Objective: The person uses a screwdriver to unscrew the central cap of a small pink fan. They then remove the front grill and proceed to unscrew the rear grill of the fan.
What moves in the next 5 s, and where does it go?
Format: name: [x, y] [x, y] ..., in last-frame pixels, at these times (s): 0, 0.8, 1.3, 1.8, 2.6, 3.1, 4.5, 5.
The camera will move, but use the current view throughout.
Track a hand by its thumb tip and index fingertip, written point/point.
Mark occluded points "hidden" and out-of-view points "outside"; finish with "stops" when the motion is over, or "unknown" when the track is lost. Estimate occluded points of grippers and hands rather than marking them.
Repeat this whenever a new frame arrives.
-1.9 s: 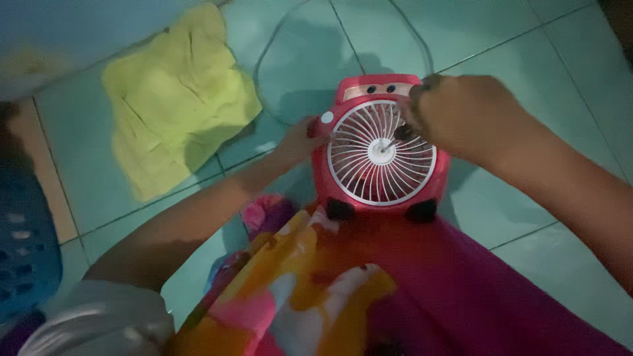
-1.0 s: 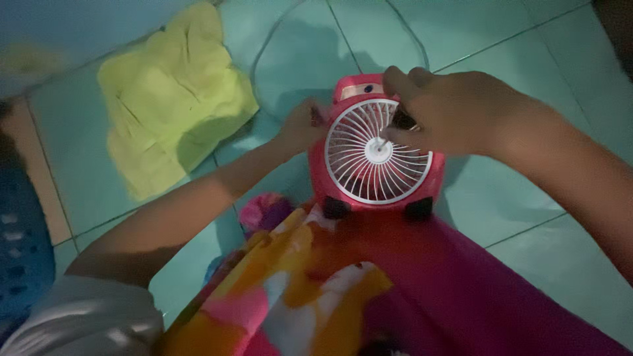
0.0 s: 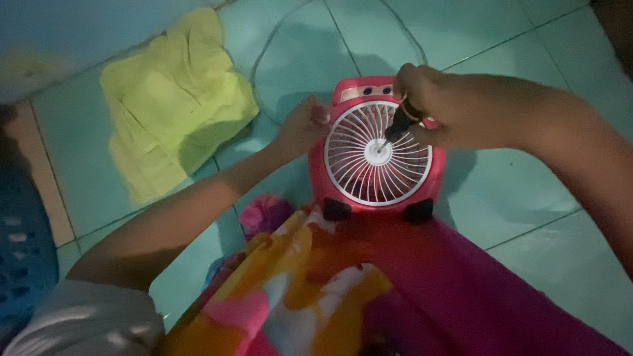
black and yellow screwdriver: [401, 121] [396, 114] [403, 129] [395, 129] [393, 123] [396, 130] [405, 135] [395, 139]
left hand: [332, 125]/[323, 112] [339, 125]/[339, 121] [343, 133]/[344, 125] [333, 133]/[336, 127] [337, 147]/[336, 120] [341, 158]/[336, 114] [343, 170]/[348, 130] [351, 182]/[355, 132]
right hand: [413, 133]/[417, 105] [392, 134]/[396, 91] [418, 130]/[407, 102] [390, 138]/[407, 110] [408, 124]/[397, 93] [391, 135]/[424, 111] [405, 144]/[430, 110] [394, 138]/[396, 99]

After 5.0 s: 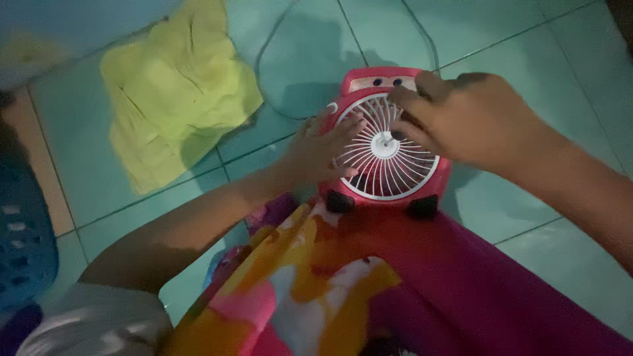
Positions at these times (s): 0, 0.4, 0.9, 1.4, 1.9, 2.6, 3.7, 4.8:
black and yellow screwdriver: [402, 130] [404, 127] [402, 122] [389, 114] [387, 117] [387, 131] [396, 111] [402, 110]
left hand: [354, 174]/[359, 124] [350, 174]/[353, 127] [373, 165]/[361, 98] [390, 163]/[374, 100] [399, 160]/[393, 102] [398, 155]/[392, 103] [399, 160]/[390, 105] [394, 150]/[384, 101]
right hand: [401, 129]/[403, 89] [403, 115]/[417, 88] [416, 133]/[429, 100] [400, 130]/[396, 83] [396, 138]/[382, 92] [380, 145]/[369, 112] [399, 119]/[411, 76] [408, 121]/[425, 78]

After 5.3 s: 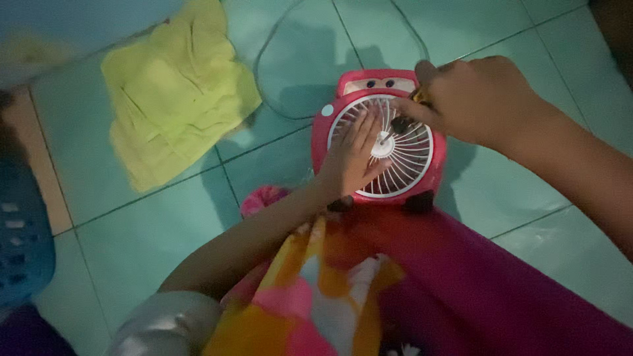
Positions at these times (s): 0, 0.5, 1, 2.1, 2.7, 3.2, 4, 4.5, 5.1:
black and yellow screwdriver: [405, 119] [405, 129] [404, 128] [396, 113] [407, 126] [403, 129] [403, 127] [405, 120] [395, 128]
left hand: [392, 161]/[382, 111] [329, 125]/[312, 107] [334, 133]/[327, 122] [331, 133]/[318, 112] [337, 135]/[326, 104] [365, 174]/[348, 118] [386, 170]/[379, 125] [386, 170]/[382, 126] [383, 169]/[383, 130]
right hand: [405, 112]/[430, 84] [407, 116]/[438, 101] [409, 135]/[413, 99] [395, 127]/[399, 91] [403, 122]/[433, 101] [414, 130]/[408, 91] [415, 128]/[419, 94] [404, 131]/[409, 88] [401, 115]/[422, 108]

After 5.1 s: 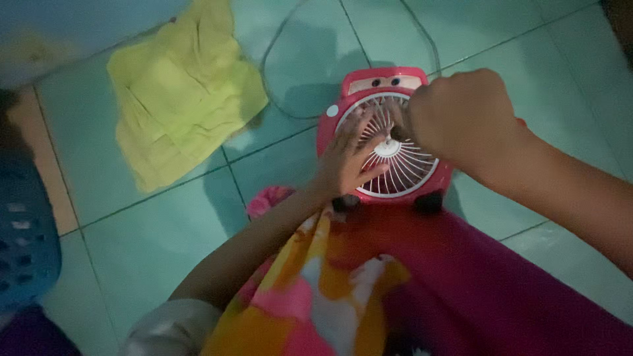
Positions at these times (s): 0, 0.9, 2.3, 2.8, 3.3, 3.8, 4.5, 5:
right hand: [407, 117]/[428, 110] [406, 132]/[421, 100] [413, 111]/[423, 93] [428, 130]/[398, 99] [394, 127]/[419, 99] [430, 137]/[401, 108] [419, 129]/[411, 102] [402, 140]/[408, 120]

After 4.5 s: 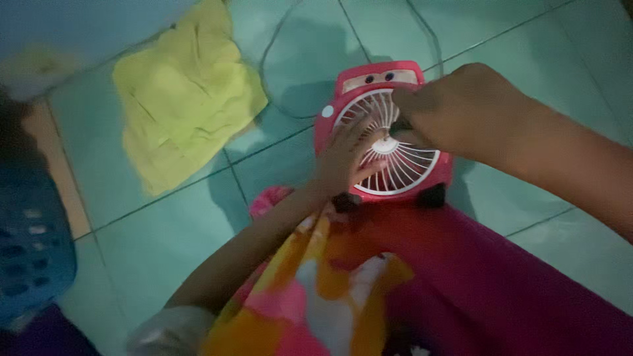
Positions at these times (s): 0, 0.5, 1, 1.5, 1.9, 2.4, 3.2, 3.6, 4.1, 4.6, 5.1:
black and yellow screwdriver: [400, 125] [403, 135] [464, 118] [526, 134] [501, 149] [486, 152] stops
small round red cap: [526, 115] [526, 115] [526, 115] [526, 115] [526, 115] [528, 113] [375, 144] [366, 145] [365, 145] [369, 146] [376, 147]
left hand: [383, 164]/[381, 130] [378, 166]/[376, 130] [375, 170]/[380, 137] [375, 174]/[382, 140] [376, 177]/[377, 141] [374, 178]/[375, 141] [372, 177]/[371, 124] [370, 175]/[363, 122] [371, 176]/[364, 121] [373, 175]/[366, 121] [370, 148]/[351, 129]
right hand: [414, 123]/[405, 96] [396, 136]/[403, 115] [471, 132]/[481, 110] [500, 155]/[543, 150] [484, 160]/[514, 149] [508, 130]/[517, 110] [378, 161]/[368, 140] [380, 163]/[364, 141] [391, 159]/[368, 147] [380, 164]/[369, 142] [368, 163]/[386, 140]

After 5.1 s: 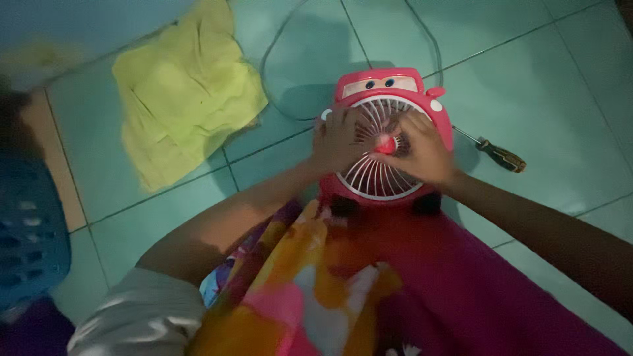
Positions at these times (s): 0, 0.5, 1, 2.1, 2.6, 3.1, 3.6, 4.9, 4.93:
left hand: [379, 145]/[360, 125] [386, 146]/[357, 105] [382, 150]/[353, 103] [388, 147]/[351, 106] [366, 128]/[350, 101] [362, 144]/[352, 113] [373, 178]/[366, 113] [378, 182]/[361, 109] [378, 181]/[361, 109]
right hand: [376, 160]/[395, 137] [390, 178]/[395, 141] [398, 174]/[398, 134] [403, 181]/[409, 143] [401, 165]/[390, 142] [375, 157]/[399, 135] [381, 156]/[397, 139] [387, 162]/[402, 142] [387, 162]/[403, 141]

